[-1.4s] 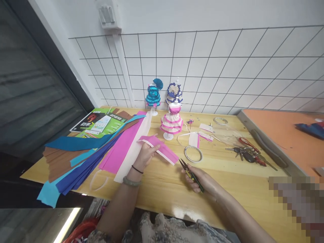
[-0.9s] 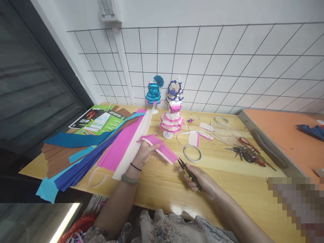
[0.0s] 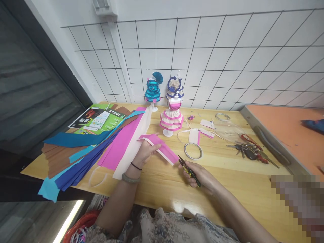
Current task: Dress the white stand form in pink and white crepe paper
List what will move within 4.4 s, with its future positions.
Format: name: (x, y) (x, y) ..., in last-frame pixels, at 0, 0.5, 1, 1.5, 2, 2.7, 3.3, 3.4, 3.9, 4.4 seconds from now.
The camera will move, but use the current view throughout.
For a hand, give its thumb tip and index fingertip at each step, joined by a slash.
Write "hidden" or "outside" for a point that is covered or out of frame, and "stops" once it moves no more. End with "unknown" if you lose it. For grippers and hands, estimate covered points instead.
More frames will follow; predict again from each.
black and yellow snips: (189, 171) (187, 170) (187, 170) (187, 169) (187, 170) (187, 170) (187, 170) (187, 170) (188, 169) (190, 156)
left hand: (162, 145)/(158, 133) (163, 146)/(160, 134) (164, 147)/(160, 134) (164, 148)/(160, 134) (164, 147)/(160, 135) (164, 147)/(161, 135) (170, 154)/(166, 140) (170, 154)/(167, 141) (170, 152)/(166, 140) (171, 155)/(168, 141)
right hand: (184, 161)/(179, 168) (182, 160)/(177, 167) (182, 159)/(179, 168) (181, 160)/(180, 168) (182, 161)/(179, 168) (182, 160)/(180, 169) (183, 161)/(182, 169) (183, 161)/(181, 169) (184, 160)/(181, 168) (180, 160)/(181, 156)

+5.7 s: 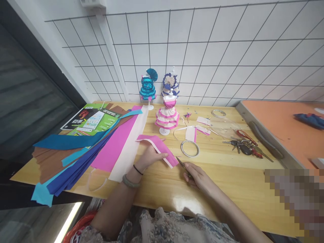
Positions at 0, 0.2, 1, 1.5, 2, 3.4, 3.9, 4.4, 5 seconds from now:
black and yellow snips: (185, 169) (184, 171) (180, 167) (180, 166) (180, 165) (181, 165) (178, 162) (178, 161) (177, 160)
left hand: (168, 155)/(164, 139) (168, 155)/(165, 140) (170, 156)/(167, 141) (170, 156)/(166, 141) (171, 157)/(167, 141) (172, 158)/(169, 143) stops
right hand: (183, 163)/(182, 171) (182, 165)/(181, 173) (178, 161)/(179, 170) (178, 160)/(181, 171) (178, 159)/(181, 170) (176, 157)/(178, 167) (176, 156)/(176, 164) stops

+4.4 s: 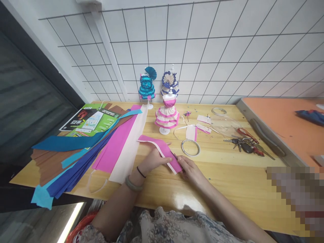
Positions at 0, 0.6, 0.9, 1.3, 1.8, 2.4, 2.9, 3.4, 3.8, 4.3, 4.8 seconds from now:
pink crepe paper strip with white edge: (164, 148) (163, 148) (164, 149) (165, 151) (166, 152) stops
left hand: (173, 159)/(170, 142) (174, 159)/(170, 143) (173, 159)/(170, 143) (171, 151)/(173, 150) (171, 156)/(167, 141) (172, 158)/(169, 142) (172, 158)/(169, 142) stops

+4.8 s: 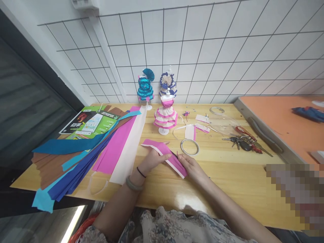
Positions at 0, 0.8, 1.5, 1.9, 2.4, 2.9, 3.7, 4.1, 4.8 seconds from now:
left hand: (171, 155)/(168, 142) (171, 154)/(167, 141) (172, 156)/(168, 142) (172, 155)/(168, 142) (168, 148)/(167, 143) (170, 153)/(166, 142) stops
right hand: (177, 155)/(177, 164) (176, 155)/(171, 161) (175, 153)/(171, 158) (175, 153)/(174, 161) (177, 154)/(177, 163) (177, 153)/(170, 157) (176, 152)/(176, 161) stops

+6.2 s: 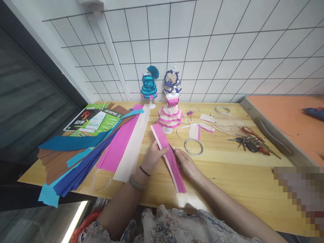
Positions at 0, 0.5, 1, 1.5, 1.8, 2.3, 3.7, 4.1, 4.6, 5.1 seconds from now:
black and yellow snips: (175, 155) (174, 152) (173, 150) (173, 152) (174, 154) (172, 150) (170, 152) (170, 152) (168, 148) (168, 147)
left hand: (171, 148)/(166, 142) (170, 148)/(166, 142) (170, 148)/(166, 142) (167, 145)/(164, 142) (167, 145)/(164, 142) (167, 146)/(165, 140) (163, 143)/(160, 138) stops
right hand: (174, 149)/(175, 158) (174, 148)/(172, 156) (174, 147)/(173, 156) (174, 149)/(173, 157) (174, 149)/(170, 154) (173, 147)/(170, 154) (171, 147)/(168, 155) stops

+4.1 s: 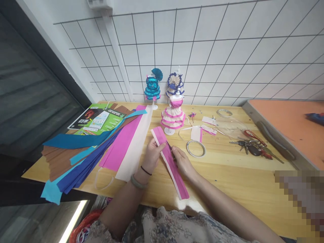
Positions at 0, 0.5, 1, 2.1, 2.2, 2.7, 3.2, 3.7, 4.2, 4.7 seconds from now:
black and yellow snips: (172, 153) (171, 149) (170, 147) (169, 149) (169, 150) (167, 147) stops
left hand: (167, 143)/(164, 139) (167, 143)/(164, 139) (166, 143)/(164, 139) (164, 141)/(162, 139) (164, 141)/(162, 139) (163, 141)/(160, 139) (163, 141)/(160, 138) (162, 140)/(161, 138) stops
right hand: (172, 146)/(172, 155) (172, 145)/(171, 153) (172, 146)/(170, 153) (171, 146)/(170, 155) (171, 146)/(169, 154) (168, 145)/(167, 152) (168, 144)/(166, 152) stops

